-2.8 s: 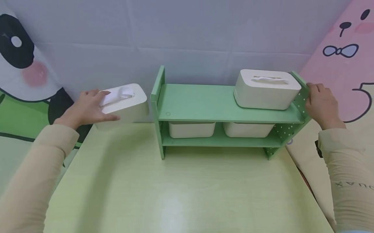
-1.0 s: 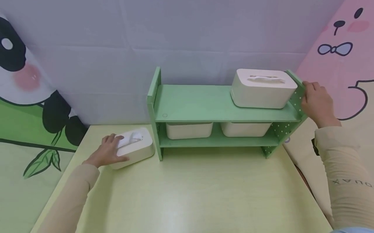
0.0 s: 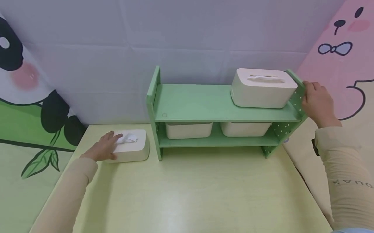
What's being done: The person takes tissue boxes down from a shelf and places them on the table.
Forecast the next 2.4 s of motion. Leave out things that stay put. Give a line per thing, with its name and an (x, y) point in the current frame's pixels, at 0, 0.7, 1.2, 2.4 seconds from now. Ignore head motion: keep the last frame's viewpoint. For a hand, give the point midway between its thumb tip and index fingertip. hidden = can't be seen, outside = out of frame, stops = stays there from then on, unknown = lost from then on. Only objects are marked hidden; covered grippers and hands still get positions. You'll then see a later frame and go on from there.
left hand: (115, 146) (116, 142) (113, 121) (158, 66)

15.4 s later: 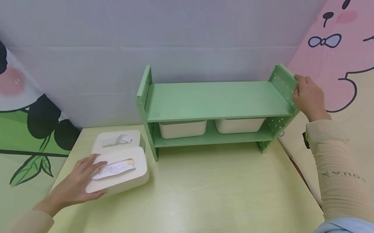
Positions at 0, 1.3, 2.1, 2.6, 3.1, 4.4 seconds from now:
left hand: (102, 177) (102, 179) (99, 175) (101, 174) (114, 161) (165, 145)

